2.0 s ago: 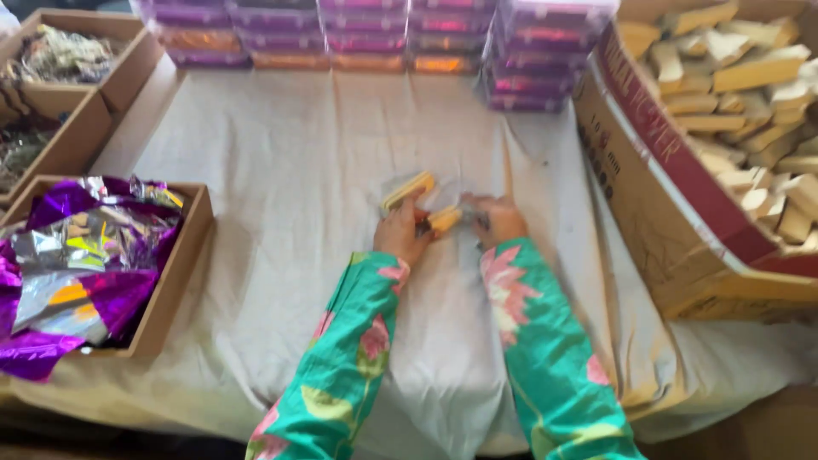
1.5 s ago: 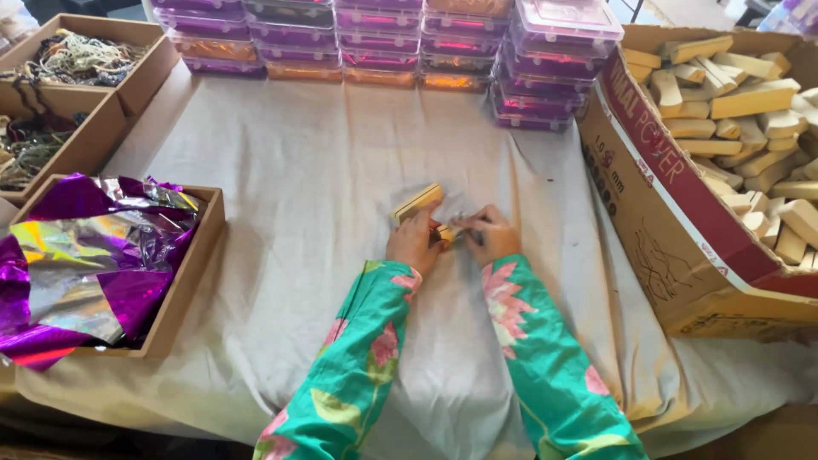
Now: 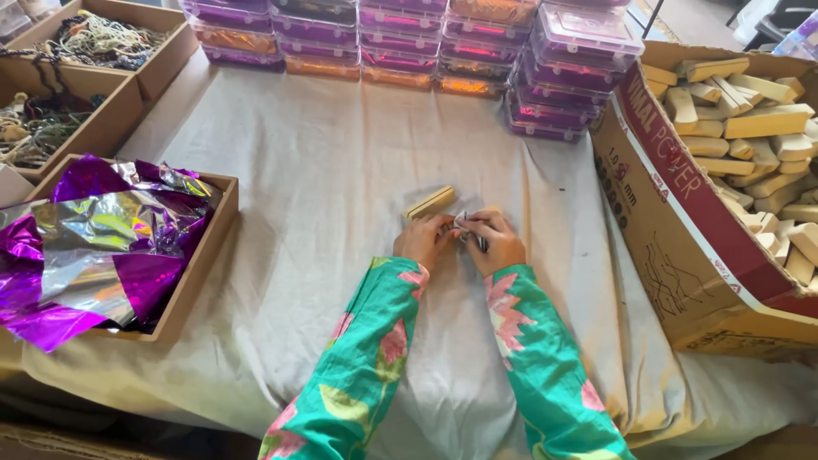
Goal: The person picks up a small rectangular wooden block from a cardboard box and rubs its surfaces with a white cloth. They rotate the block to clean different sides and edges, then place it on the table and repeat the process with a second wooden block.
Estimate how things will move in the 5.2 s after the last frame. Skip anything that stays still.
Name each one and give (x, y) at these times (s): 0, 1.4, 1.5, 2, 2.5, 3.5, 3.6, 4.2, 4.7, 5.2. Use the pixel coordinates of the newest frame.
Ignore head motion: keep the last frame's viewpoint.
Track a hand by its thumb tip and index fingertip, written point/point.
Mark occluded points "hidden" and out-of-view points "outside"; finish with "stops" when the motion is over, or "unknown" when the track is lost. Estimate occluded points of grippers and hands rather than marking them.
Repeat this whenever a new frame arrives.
small wooden block: (473, 221) (477, 214) (469, 220) (465, 226) (463, 230) (463, 231) (466, 229) (471, 227) (493, 211) (521, 214)
small wooden block: (431, 203) (431, 203) (431, 203) (431, 203) (431, 203) (431, 203) (431, 203) (431, 203) (438, 203) (456, 228)
small white cloth: (470, 231) (476, 224) (489, 217) (488, 218) (488, 223) (489, 226) (496, 224) (491, 234) (511, 225) (488, 226)
left hand: (459, 230)/(453, 220) (455, 240)/(451, 215) (456, 242)/(452, 216) (457, 232)/(449, 196) (455, 237)/(453, 220) (451, 244)/(448, 205) (451, 243)/(449, 205) (463, 220)/(455, 204) (425, 224)/(421, 202) (446, 240)/(449, 220)
right hand: (471, 233)/(463, 220) (478, 237)/(465, 219) (491, 231)/(476, 211) (491, 234)/(478, 212) (488, 229)/(477, 209) (488, 235)/(475, 217) (500, 230)/(488, 213) (467, 249)/(478, 211) (498, 226)/(507, 208) (490, 227)/(491, 205)

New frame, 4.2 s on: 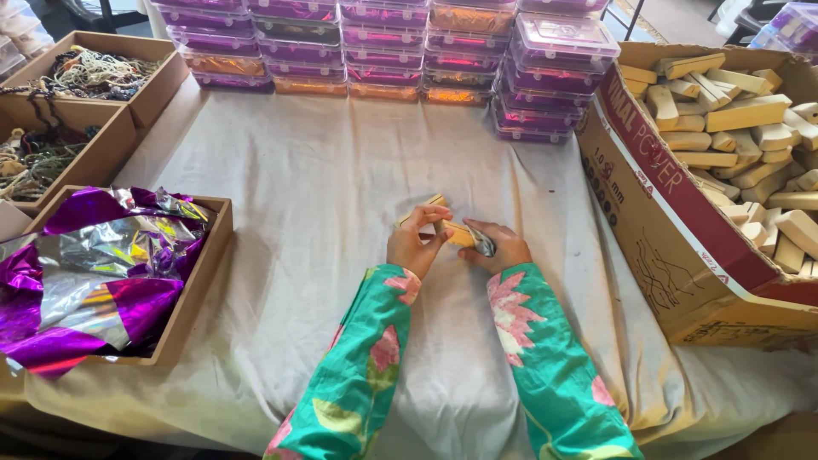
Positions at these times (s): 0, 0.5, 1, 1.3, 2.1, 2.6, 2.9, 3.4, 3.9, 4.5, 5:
small wooden block: (460, 235) (483, 218) (510, 220) stops
small wooden block: (422, 212) (429, 213) (448, 236) (450, 234) (459, 232) (460, 231) (451, 235) (451, 235) (451, 235) (459, 229) (461, 230)
small white cloth: (482, 240) (501, 231) (479, 233) (482, 231) (449, 249) (450, 250) (478, 231) (476, 231) (476, 231) (454, 242) (448, 247)
left hand: (452, 229)/(444, 213) (417, 234)/(412, 213) (439, 249)/(440, 229) (438, 250)/(438, 224) (436, 251)/(432, 232) stops
right hand: (460, 257)/(468, 218) (489, 233)/(497, 214) (480, 234)/(480, 212) (483, 241)/(471, 216) (451, 262)/(435, 231) (460, 258)/(438, 231) (485, 244)/(468, 218) (479, 243)/(464, 218) (482, 243)/(466, 217) (461, 252)/(444, 230) (461, 256)/(440, 230)

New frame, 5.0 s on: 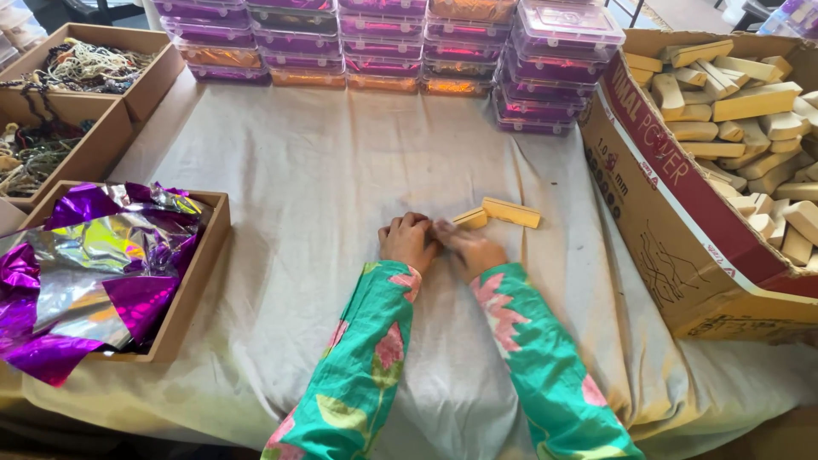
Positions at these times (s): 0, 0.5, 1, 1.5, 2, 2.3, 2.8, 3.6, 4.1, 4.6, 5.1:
small white cloth: (450, 240) (449, 239) (451, 237) (459, 234) (462, 233) (462, 231) (457, 234) (484, 217) stops
left hand: (437, 244)/(432, 225) (438, 244)/(433, 225) (440, 243)/(434, 223) (441, 243)/(435, 222) (441, 242)/(435, 224) (444, 239)/(439, 223) (444, 241)/(433, 205) (445, 242)/(427, 195) stops
right hand: (462, 249)/(441, 223) (458, 253)/(437, 227) (456, 249)/(438, 226) (460, 244)/(444, 225) (460, 246)/(448, 226) (467, 242)/(453, 217) (465, 243)/(448, 213) (486, 232)/(471, 201) stops

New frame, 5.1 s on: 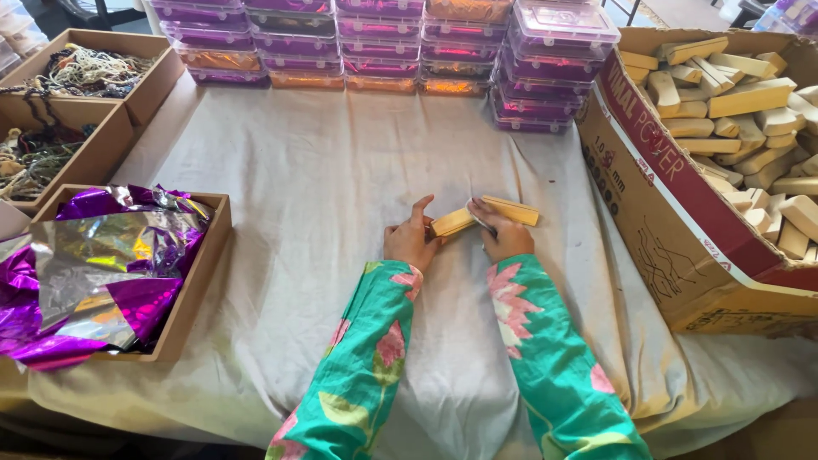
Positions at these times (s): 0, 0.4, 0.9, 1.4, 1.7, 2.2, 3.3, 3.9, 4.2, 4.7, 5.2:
small white cloth: (483, 220) (476, 222) (475, 220) (479, 229) (460, 242) (447, 240) (475, 222) (478, 224) (465, 229) (467, 228) (459, 235)
left hand: (443, 242)/(429, 198) (443, 242)/(428, 198) (442, 242)/(430, 197) (456, 246)/(445, 223) (454, 244)/(441, 233) (440, 242)/(426, 199) (436, 242)/(425, 195) (441, 245)/(429, 197) (436, 245)/(431, 199) (438, 245)/(432, 201) (444, 242)/(436, 205)
right hand: (480, 232)/(465, 205) (476, 232)/(461, 206) (476, 235)/(459, 209) (479, 233)/(469, 212) (460, 245)/(450, 225) (453, 251)/(434, 228) (472, 233)/(459, 214) (481, 233)/(468, 215) (465, 238)/(452, 224) (469, 238)/(453, 221) (461, 244)/(442, 226)

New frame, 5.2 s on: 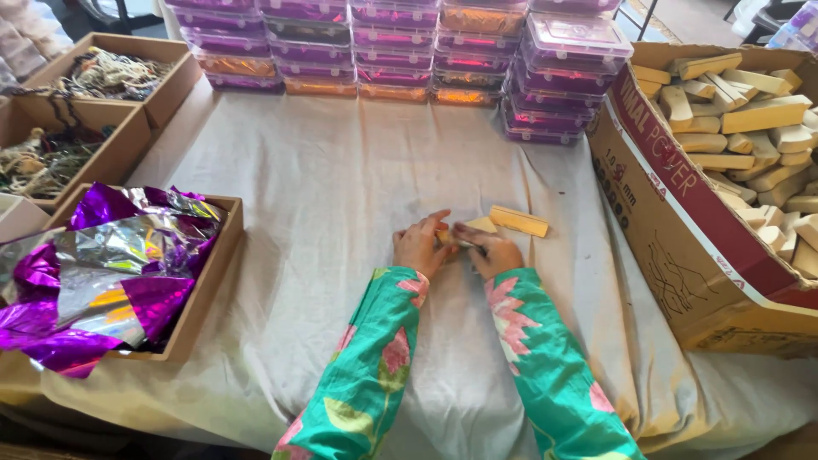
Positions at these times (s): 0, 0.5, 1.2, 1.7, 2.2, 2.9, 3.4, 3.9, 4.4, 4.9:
small wooden block: (467, 230) (467, 231) (462, 233) (467, 230) (466, 230) (472, 218) (496, 225) (474, 216) (466, 230) (463, 230)
small white cloth: (469, 241) (468, 241) (480, 237) (471, 243) (466, 245) (492, 223) (509, 214) (490, 236) (470, 243) (471, 233)
left hand: (453, 249)/(446, 211) (451, 248)/(445, 209) (457, 249)/(444, 207) (452, 250)/(444, 208) (452, 251)/(445, 210) (454, 221)/(457, 211) (492, 265)/(484, 221) (476, 257)/(472, 202) (459, 237)/(445, 210) (451, 248)/(436, 205)
right hand: (471, 251)/(452, 232) (469, 252)/(454, 235) (484, 245)/(472, 223) (475, 249)/(464, 231) (472, 253)/(463, 236) (507, 211)/(504, 190) (505, 216)/(500, 202) (474, 230)/(473, 216) (479, 256)/(462, 222) (481, 251)/(456, 220)

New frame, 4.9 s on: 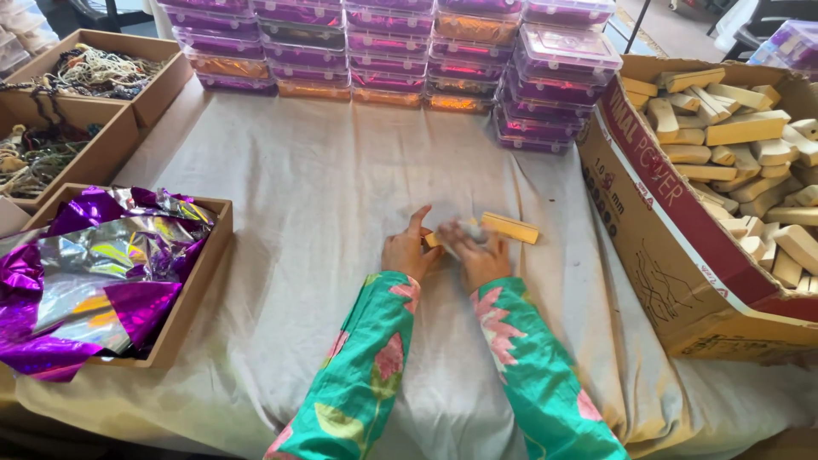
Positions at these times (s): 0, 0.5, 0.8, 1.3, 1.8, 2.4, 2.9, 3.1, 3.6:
small wooden block: (510, 227) (510, 227) (510, 227) (510, 227) (510, 227) (510, 227) (507, 229) (509, 204) (473, 235)
small wooden block: (454, 234) (454, 237) (454, 236) (459, 236) (468, 241) (463, 240) (460, 244) (459, 244) (470, 243)
small white cloth: (461, 236) (462, 241) (478, 227) (489, 226) (461, 247) (601, 221) (579, 235) stops
left hand: (441, 252)/(427, 208) (437, 256)/(427, 204) (441, 255)/(427, 200) (438, 251)/(432, 203) (452, 262)/(444, 242) (435, 238)/(431, 225) (436, 253)/(435, 235) (429, 248)/(437, 234) (452, 257)/(447, 226)
right hand: (471, 255)/(446, 224) (450, 261)/(446, 225) (487, 250)/(462, 222) (497, 250)/(477, 218) (467, 256)/(450, 245) (552, 235)/(565, 202) (511, 240)/(518, 219) (510, 218)/(526, 202) (481, 243)/(479, 224)

